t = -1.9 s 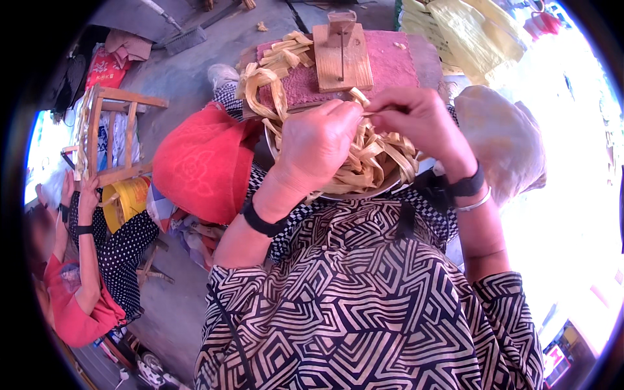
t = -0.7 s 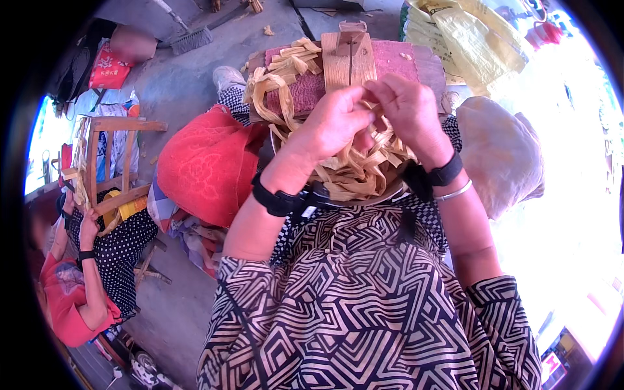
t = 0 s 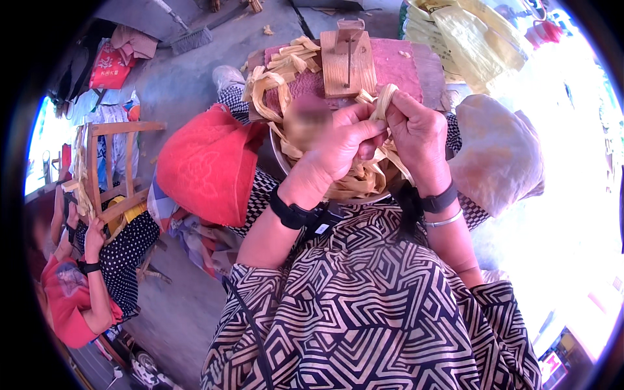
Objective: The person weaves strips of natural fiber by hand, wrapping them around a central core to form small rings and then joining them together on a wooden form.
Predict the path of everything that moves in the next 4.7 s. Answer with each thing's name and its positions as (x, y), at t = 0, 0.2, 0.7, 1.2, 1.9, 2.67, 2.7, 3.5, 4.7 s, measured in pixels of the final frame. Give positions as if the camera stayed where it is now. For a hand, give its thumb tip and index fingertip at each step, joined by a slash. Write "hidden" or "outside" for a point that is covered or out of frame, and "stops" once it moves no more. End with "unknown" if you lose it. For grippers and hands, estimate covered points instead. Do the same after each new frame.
long pale yellow fiber strip: (383, 102) (381, 111) (387, 117) (364, 123) (368, 127) (347, 76) (340, 76) (395, 122) (381, 112)
left hand: (383, 121)/(389, 118) (376, 126)/(379, 122) (383, 134)/(375, 123) (353, 138)/(359, 146) (361, 134)/(353, 135) (329, 70)/(327, 71) (325, 71)/(321, 71) (375, 98)/(387, 109) (378, 118)/(371, 123)
right hand: (386, 103)/(387, 106) (387, 110)/(389, 111) (382, 121)/(376, 107) (391, 118)/(395, 98) (386, 129)/(379, 108) (372, 74)/(371, 71) (372, 78)/(372, 73) (388, 116)/(371, 124) (387, 117)/(387, 109)

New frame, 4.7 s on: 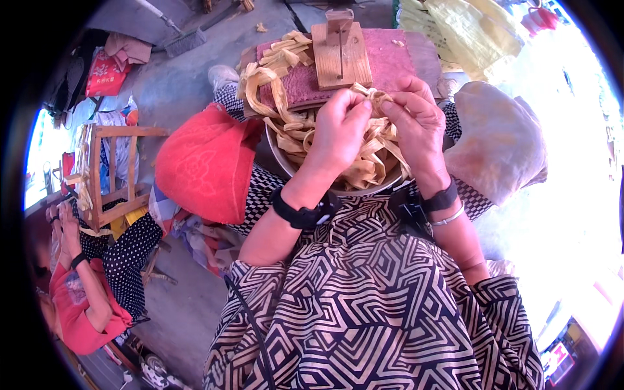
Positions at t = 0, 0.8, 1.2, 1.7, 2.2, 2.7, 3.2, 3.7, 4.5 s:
long pale yellow fiber strip: (376, 101) (369, 109) (342, 68) (364, 90) (383, 80) (375, 107) (378, 97) (360, 115) (368, 105)
left hand: (373, 107)/(367, 112) (334, 109)/(332, 118) (325, 67)/(324, 67) (361, 87)/(364, 94) (374, 95)/(387, 94) (364, 119)/(368, 107) (376, 102)/(374, 96) (355, 126)/(350, 131) (363, 122)/(362, 119)
right hand: (383, 107)/(383, 98) (401, 104)/(394, 100) (365, 64)/(365, 62) (366, 72)/(368, 73) (380, 80)/(380, 84) (373, 108)/(375, 114) (375, 113)/(374, 103) (403, 85)/(398, 69) (382, 108)/(379, 105)

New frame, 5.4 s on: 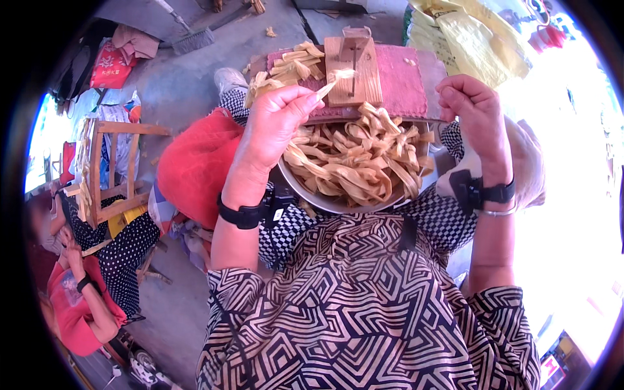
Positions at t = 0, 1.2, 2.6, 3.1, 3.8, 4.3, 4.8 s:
long pale yellow fiber strip: (327, 89) (323, 156) (385, 121) (396, 132) (365, 141) (373, 122) (350, 84)
left hand: (333, 105)/(336, 115) (331, 90)/(330, 89) (383, 140)/(389, 139) (395, 142)/(400, 125) (355, 142)/(353, 140) (355, 124)/(353, 127) (336, 81)/(339, 81)
right hand: (431, 96)/(424, 88) (389, 95)/(387, 92) (390, 119)/(389, 113) (392, 131)/(382, 122) (390, 142)/(388, 104) (391, 130)/(388, 128) (375, 81)/(372, 78)

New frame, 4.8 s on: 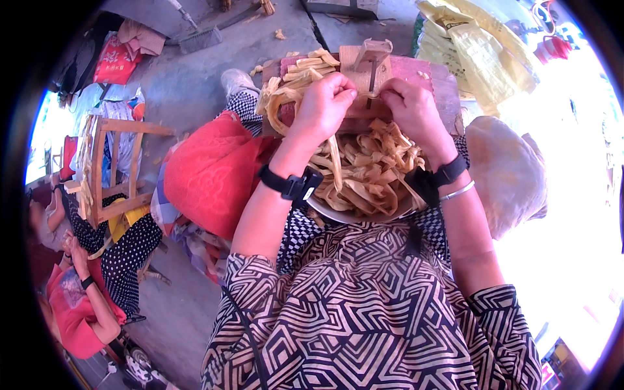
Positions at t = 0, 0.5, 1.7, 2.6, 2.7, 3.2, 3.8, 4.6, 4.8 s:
long pale yellow fiber strip: (363, 94) (349, 135) (391, 150) (402, 145) (406, 149) (397, 123) (394, 126) (407, 135) (405, 133)
left hand: (349, 90)/(352, 89) (351, 130)/(357, 121) (386, 159)/(379, 177) (390, 154)/(398, 149) (389, 153)/(400, 139) (395, 130)/(394, 137) (372, 143)/(376, 130) (402, 149)/(400, 147) (402, 151)/(396, 149)
right hand: (389, 92)/(385, 88) (411, 125)/(399, 117) (395, 143)/(398, 144) (400, 142)/(394, 143) (401, 145)/(388, 147) (404, 134)/(407, 123) (421, 134)/(424, 117) (420, 131)/(413, 117) (420, 137)/(410, 124)

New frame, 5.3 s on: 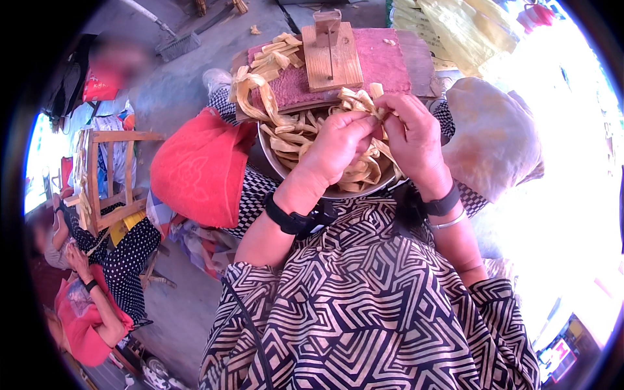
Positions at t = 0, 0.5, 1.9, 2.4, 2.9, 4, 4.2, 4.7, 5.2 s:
long pale yellow fiber strip: (378, 112) (365, 101) (323, 64) (365, 92) (367, 107) (377, 122) (343, 124) (354, 96) (334, 71)
left hand: (372, 114)/(376, 131) (362, 113)/(363, 103) (313, 64)/(311, 65) (352, 96)/(356, 101) (370, 128)/(376, 123) (360, 135)/(365, 143) (334, 137)/(335, 131) (330, 107)/(337, 108) (324, 69)/(325, 68)
right hand: (392, 113)/(383, 99) (411, 90)/(394, 85) (366, 72)/(364, 65) (372, 86)/(378, 90) (371, 117)/(363, 98) (380, 113)/(381, 102) (389, 104)/(390, 74) (374, 97)/(368, 93) (356, 67)/(353, 65)

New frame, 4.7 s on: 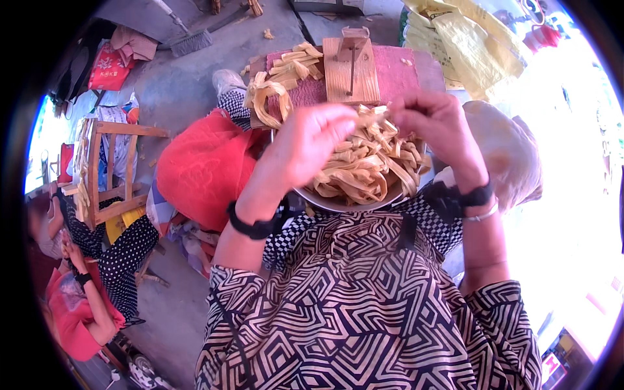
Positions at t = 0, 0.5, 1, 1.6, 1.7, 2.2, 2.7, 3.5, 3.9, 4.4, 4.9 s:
long pale yellow fiber strip: (372, 114) (349, 85) (371, 143) (425, 154) (403, 135) (388, 130) (390, 126) (376, 141) (370, 115) (350, 82) (335, 82)
left hand: (349, 124)/(354, 124) (340, 82)/(341, 81) (369, 125)/(372, 118) (399, 150)/(410, 144) (397, 146)/(407, 133) (374, 145)/(381, 134) (390, 138)/(386, 125) (363, 153)/(366, 145) (360, 120)/(365, 118) (334, 84)/(337, 83) (325, 83)/(323, 82)
right hand: (391, 117)/(386, 112) (372, 83)/(369, 81) (365, 112)/(367, 105) (400, 160)/(389, 150) (396, 132)/(389, 122) (387, 130)/(387, 131) (387, 136)/(386, 128) (382, 157)/(377, 136) (394, 113)/(385, 110) (375, 81)/(373, 80) (376, 97)/(374, 93)

